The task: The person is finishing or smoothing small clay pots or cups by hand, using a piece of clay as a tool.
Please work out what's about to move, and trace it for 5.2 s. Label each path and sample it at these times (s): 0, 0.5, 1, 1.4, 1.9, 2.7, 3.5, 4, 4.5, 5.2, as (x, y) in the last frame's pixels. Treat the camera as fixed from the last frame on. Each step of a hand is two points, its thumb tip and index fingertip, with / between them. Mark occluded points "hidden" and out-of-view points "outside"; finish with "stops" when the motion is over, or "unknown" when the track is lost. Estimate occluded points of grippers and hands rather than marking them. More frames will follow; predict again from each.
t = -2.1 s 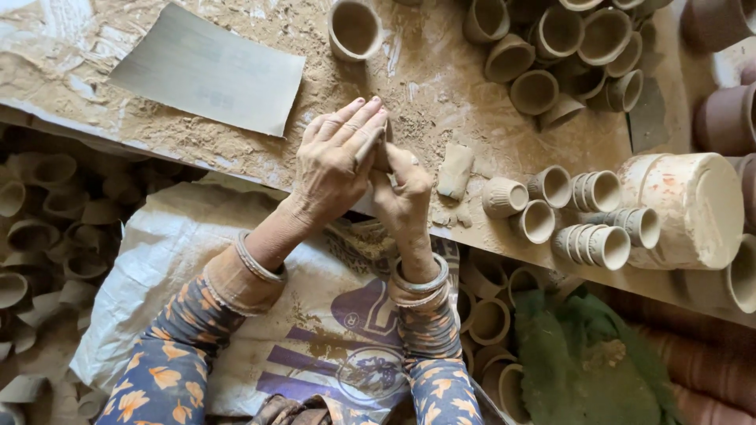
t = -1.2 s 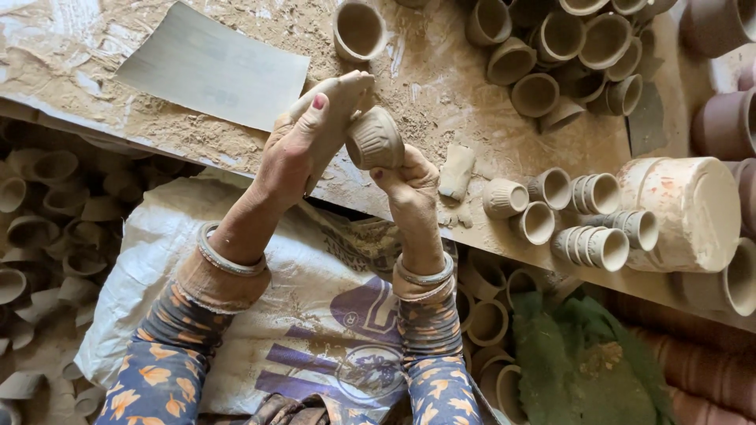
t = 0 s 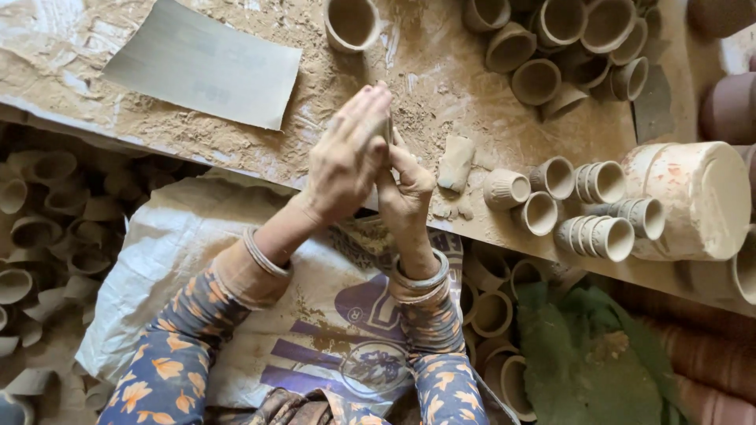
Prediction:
small ribbed clay cup: (362, 145) (367, 141) (386, 135) (383, 134) (386, 136) (390, 140) (358, 155) (396, 137) (427, 165) (446, 183)
worn clay-coated sanding piece: (373, 123) (343, 118) (338, 122) (337, 115) (357, 110) (341, 117) (354, 116) (321, 79) (341, 119) (337, 98)
left hand: (388, 149)/(387, 102) (325, 98)/(365, 88) (311, 93)/(354, 76) (318, 100)/(358, 78) (359, 120)/(379, 85) (320, 92)/(353, 66) (342, 108)/(373, 89) (324, 91)/(330, 37) (317, 89)/(349, 64) (334, 103)/(347, 55)
right hand: (384, 159)/(389, 130) (368, 173)/(370, 149) (403, 156)/(396, 126) (385, 166)/(388, 145) (360, 167)/(348, 160) (389, 174)/(395, 153) (371, 172)/(361, 172) (429, 150)/(406, 120) (463, 161)/(430, 124) (480, 165)/(432, 160)

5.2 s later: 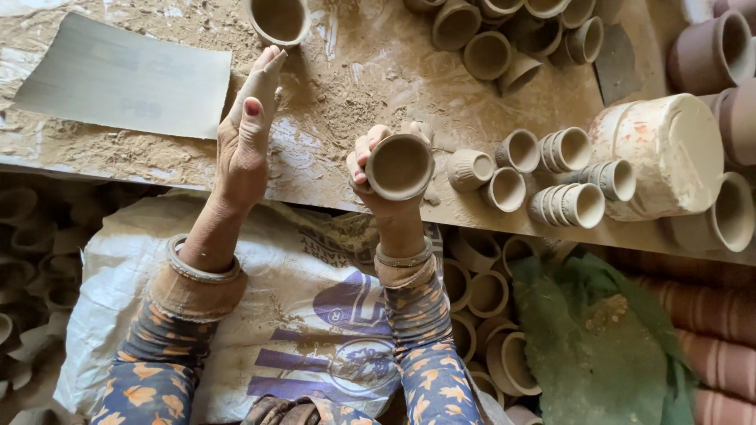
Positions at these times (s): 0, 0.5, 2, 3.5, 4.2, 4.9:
small ribbed clay cup: (399, 166) (380, 148) hidden hidden hidden hidden
worn clay-coated sanding piece: (260, 94) (279, 114) (304, 162) (248, 230) (268, 216) (274, 199)
left hand: (250, 101)/(266, 48) (237, 90)/(268, 52) (358, 232)/(402, 219) (341, 289)/(372, 251) (377, 255)/(387, 199) (322, 165)/(325, 124)
right hand: (432, 142)/(380, 145) (418, 134)/(391, 121) (349, 146)/(314, 149) (310, 173)/(306, 183) (330, 163)/(301, 144) (319, 159)/(302, 159)

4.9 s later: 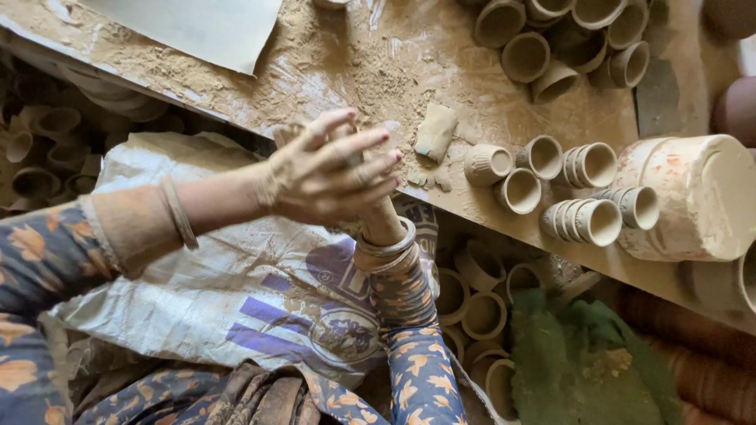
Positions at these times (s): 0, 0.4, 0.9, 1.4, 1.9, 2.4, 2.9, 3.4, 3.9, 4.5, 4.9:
small ribbed clay cup: hidden (324, 137) hidden hidden hidden hidden (304, 143) hidden hidden (363, 129) (377, 135)
worn clay-coated sanding piece: (293, 137) (336, 87) (317, 84) (299, 110) (279, 136) (302, 111) (319, 90) (319, 82) (324, 79) hidden hidden
left hand: (347, 111)/(358, 73) (354, 82)/(371, 61) (336, 72)/(352, 48) (371, 145)/(384, 119) (348, 97)/(369, 57) (322, 72)/(334, 44) (321, 99)/(337, 83) (330, 65)/(346, 44) (341, 75)/(356, 58) (326, 79)/(332, 48) (366, 172)/(376, 152)
right hand: (345, 116)/(328, 117) (341, 117)/(326, 102) (335, 114)/(328, 94) (329, 119)/(316, 119) (326, 114)/(314, 112) (327, 115)/(307, 100) (315, 129)/(304, 120) (334, 119)/(317, 123) (332, 113)/(314, 117) (391, 107)/(366, 102) (400, 129)/(378, 109)

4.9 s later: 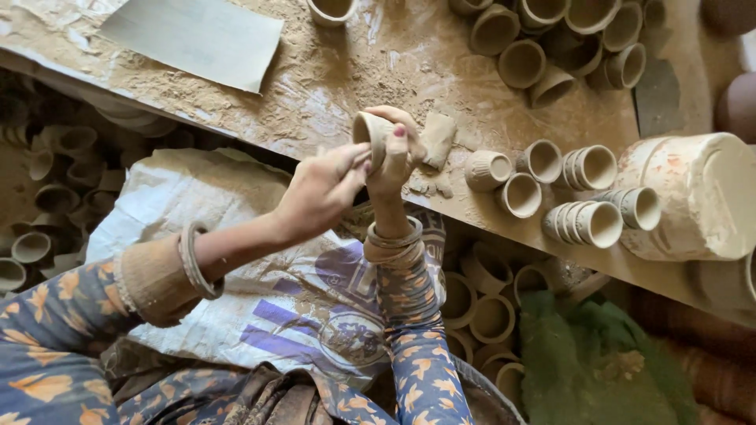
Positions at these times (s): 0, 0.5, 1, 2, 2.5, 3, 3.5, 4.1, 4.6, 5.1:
small ribbed clay cup: (373, 139) (357, 132) (353, 137) (360, 126) (343, 114) (337, 145) (334, 118) (343, 139) (348, 94) (312, 100)
worn clay-coated sanding piece: hidden hidden (286, 104) (293, 72) (305, 128) (294, 78) (295, 133) (286, 105) (279, 78) (288, 85)
left hand: (362, 176)/(372, 156) (350, 152)/(367, 143) (322, 160)/(357, 144) (318, 145)/(347, 140) (344, 149)/(350, 151) (281, 156)/(325, 156) (340, 143)/(347, 125) (303, 158)/(342, 144) (263, 68)/(292, 54) (286, 73)/(318, 60)
right hand: (396, 133)/(374, 114) (378, 111)/(359, 97) (341, 121)/(344, 108) (376, 104)/(355, 99) (379, 100)/(354, 102) (355, 104)/(321, 125) (366, 98)/(333, 101) (359, 111)/(329, 116) (332, 114)/(358, 81) (311, 115)/(312, 94)

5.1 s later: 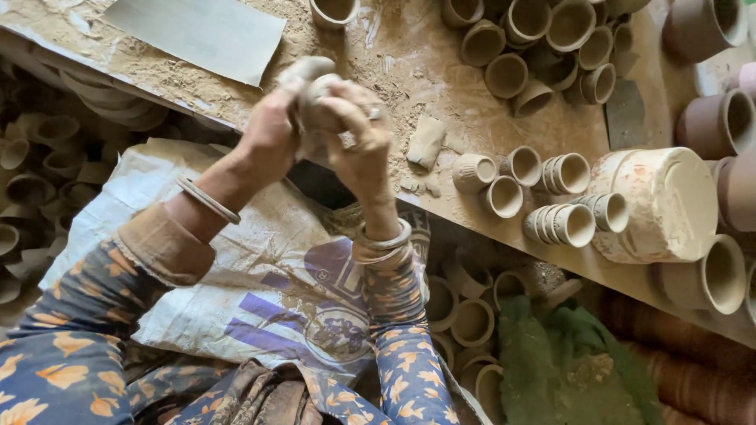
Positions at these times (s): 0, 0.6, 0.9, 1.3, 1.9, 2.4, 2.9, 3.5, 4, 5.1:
small ribbed clay cup: (323, 104) (432, 142) (432, 148) (408, 148) (379, 150) (385, 117) (403, 140) (400, 136) (415, 142) (401, 148)
worn clay-coated sanding piece: (302, 89) (333, 86) (382, 93) (347, 122) (344, 91) (341, 107) (366, 136) (379, 146) (389, 153) (377, 148)
left hand: (302, 77)/(331, 67) (324, 79)/(345, 45) (367, 108)/(389, 70) (399, 172)/(419, 126) (318, 63)/(342, 29) (323, 89)/(345, 63) (388, 164)/(397, 124) (396, 157)/(409, 145) (397, 166)/(412, 161) (395, 169)/(407, 168)
right hand: (320, 118)/(324, 98) (470, 131)/(420, 110) (471, 134)/(426, 116) (400, 163)/(397, 128) (362, 142)/(384, 128) (418, 123)/(401, 104) (429, 127)/(406, 121) (415, 128)/(409, 115) (436, 130)/(422, 117) (416, 132)/(398, 131)

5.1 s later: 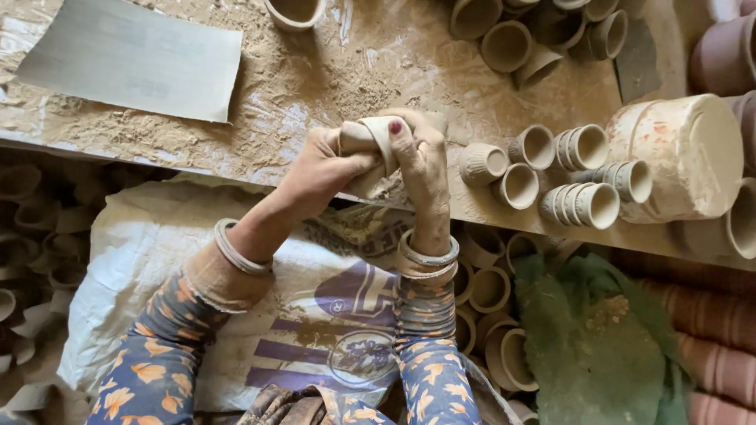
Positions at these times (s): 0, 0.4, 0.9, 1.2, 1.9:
small ribbed clay cup: (386, 142) (387, 149) (385, 159) (384, 136) (415, 148)
worn clay-coated sanding piece: (360, 148) (361, 158) (361, 166) (354, 140) (312, 103)
left hand: (383, 168)/(397, 164) (373, 173)/(388, 170) (376, 174)/(393, 169) (374, 162)/(386, 163) (322, 106)/(327, 87)
right hand: (401, 123)/(380, 121) (398, 132)/(386, 127) (399, 130)/(376, 127) (399, 128)/(383, 136) (430, 128)/(398, 116)

